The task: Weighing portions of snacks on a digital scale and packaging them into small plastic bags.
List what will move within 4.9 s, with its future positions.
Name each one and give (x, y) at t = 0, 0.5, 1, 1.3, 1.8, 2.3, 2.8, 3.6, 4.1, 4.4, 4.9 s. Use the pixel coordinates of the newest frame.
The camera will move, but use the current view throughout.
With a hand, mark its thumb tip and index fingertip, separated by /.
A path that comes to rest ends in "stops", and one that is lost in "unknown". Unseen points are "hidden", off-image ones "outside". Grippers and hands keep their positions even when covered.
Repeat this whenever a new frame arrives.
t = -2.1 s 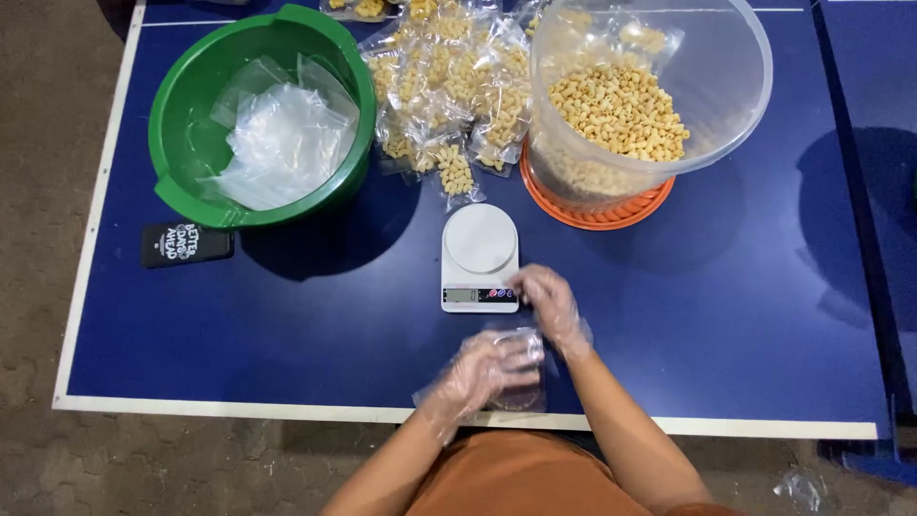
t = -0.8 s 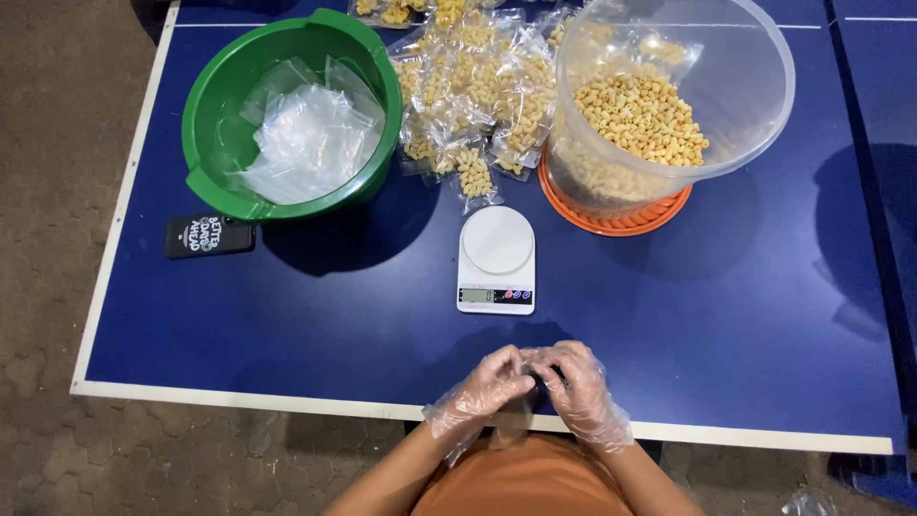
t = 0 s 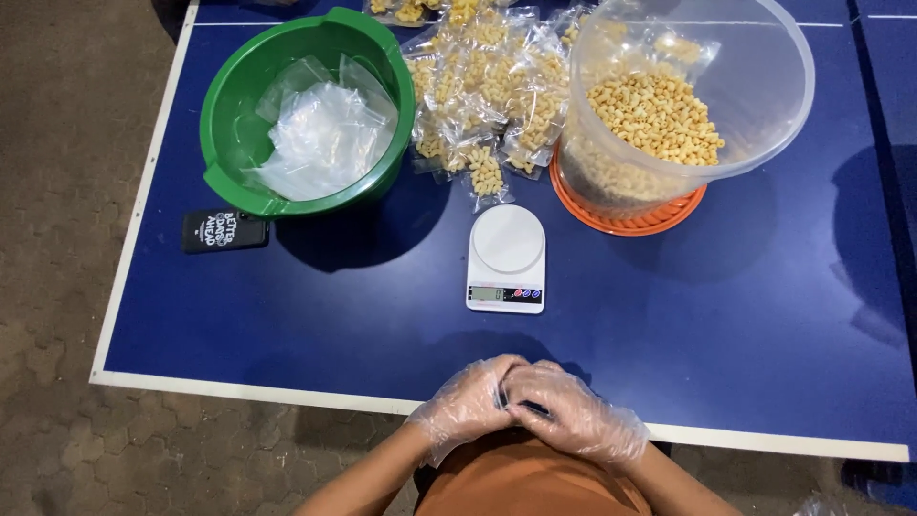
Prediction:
small clear plastic bag: (510, 397) (436, 306) (431, 224) (416, 204) (419, 206) (427, 200) (432, 208) (434, 212) (431, 207) stops
left hand: (526, 404)/(531, 388) (463, 289)/(449, 285) (441, 200)/(429, 200) (432, 188)/(417, 185) (440, 197)/(414, 175) (443, 192)/(423, 169) (453, 192)/(438, 194) (457, 204)/(439, 189) (449, 196)/(437, 184) (429, 203)/(418, 183) (439, 194)/(433, 190)
right hand: (513, 407)/(516, 415) (577, 333)/(572, 321) (709, 175)/(707, 172) (642, 161)/(639, 140) (665, 175)/(645, 194) (645, 150)/(641, 148) (636, 79)/(656, 78) (441, 197)/(409, 156) (696, 40)/(693, 24) (619, 172)/(609, 155) (645, 158)/(636, 171)

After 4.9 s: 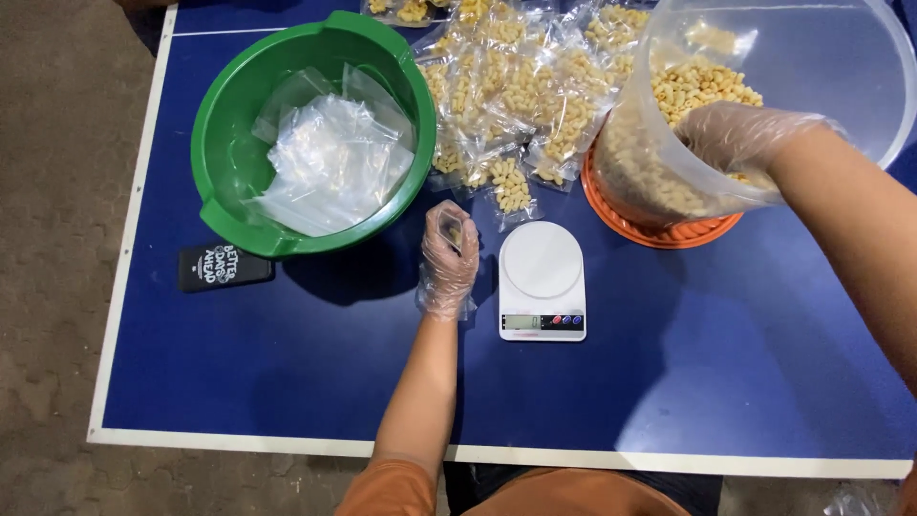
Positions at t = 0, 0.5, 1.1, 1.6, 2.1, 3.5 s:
small clear plastic bag: (451, 234) (457, 230) (469, 235) (474, 233) (471, 231) (465, 230)
left hand: (467, 219)/(459, 213) (472, 219)/(464, 214) (492, 224)/(478, 217) (492, 223)/(481, 216) (485, 221)/(479, 214) (479, 221)/(474, 211)
right hand: (705, 169)/(694, 184) (731, 83)/(691, 88) (489, 237)/(480, 204) (494, 226)/(505, 154) (685, 152)/(653, 100) (706, 116)/(690, 111)

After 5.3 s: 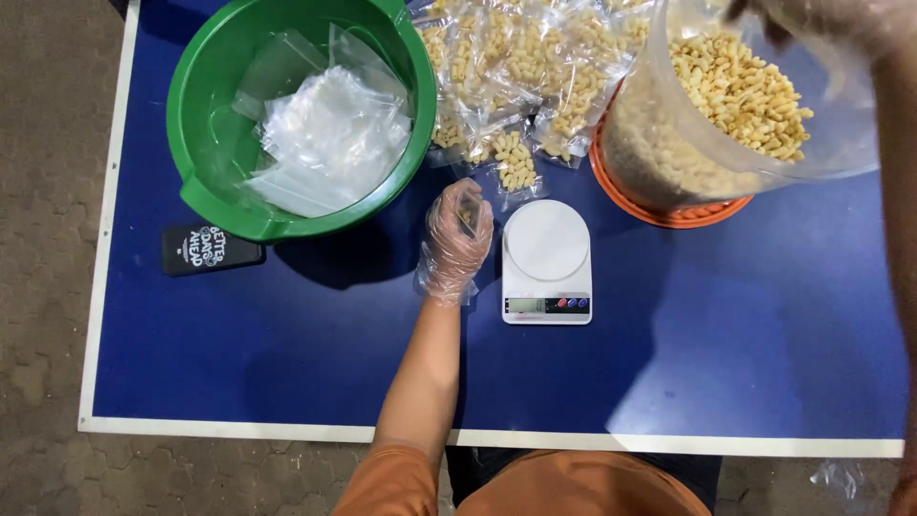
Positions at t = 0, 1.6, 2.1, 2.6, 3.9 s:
left hand: (480, 204)/(477, 192) (500, 204)/(480, 203) (498, 208)/(478, 205) stops

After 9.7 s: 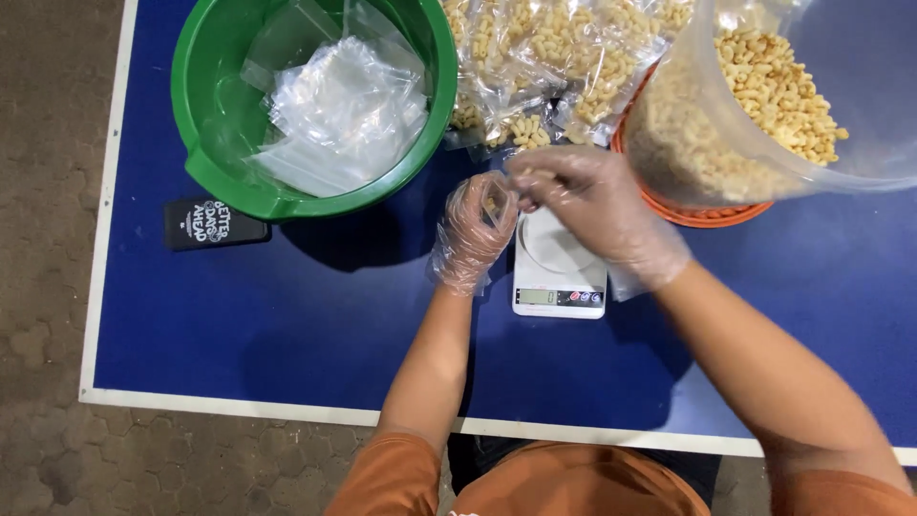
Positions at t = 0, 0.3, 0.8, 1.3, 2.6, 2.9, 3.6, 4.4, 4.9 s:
right hand: (520, 180)/(509, 167) (501, 178)/(494, 163) (494, 202)/(499, 118) (767, 32)/(782, 55) (791, 28)/(808, 62) outside/(895, 7) (607, 152)/(612, 101) (730, 193)/(747, 214) (759, 98)/(749, 82)

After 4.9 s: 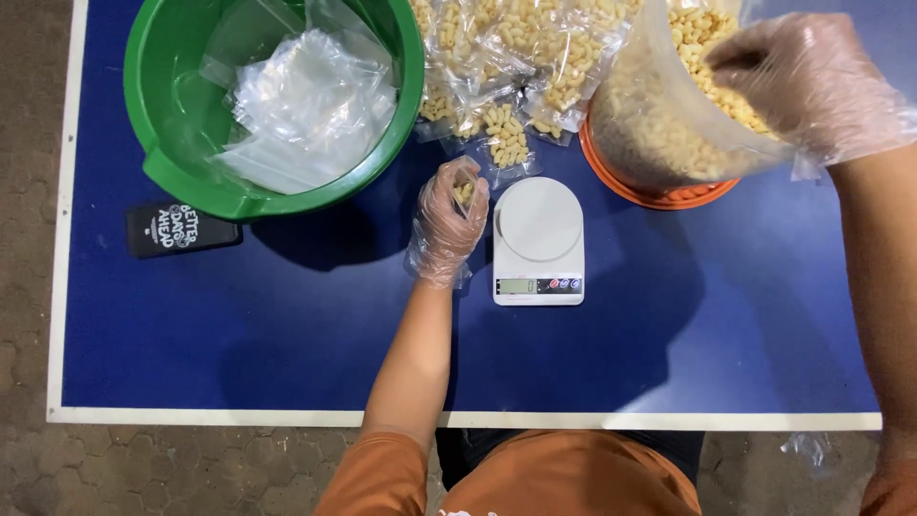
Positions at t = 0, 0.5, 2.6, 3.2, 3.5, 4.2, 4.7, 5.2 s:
right hand: (722, 79)/(711, 63) (733, 55)/(712, 44) (720, 151)/(683, 138) (710, 86)/(709, 120) unknown

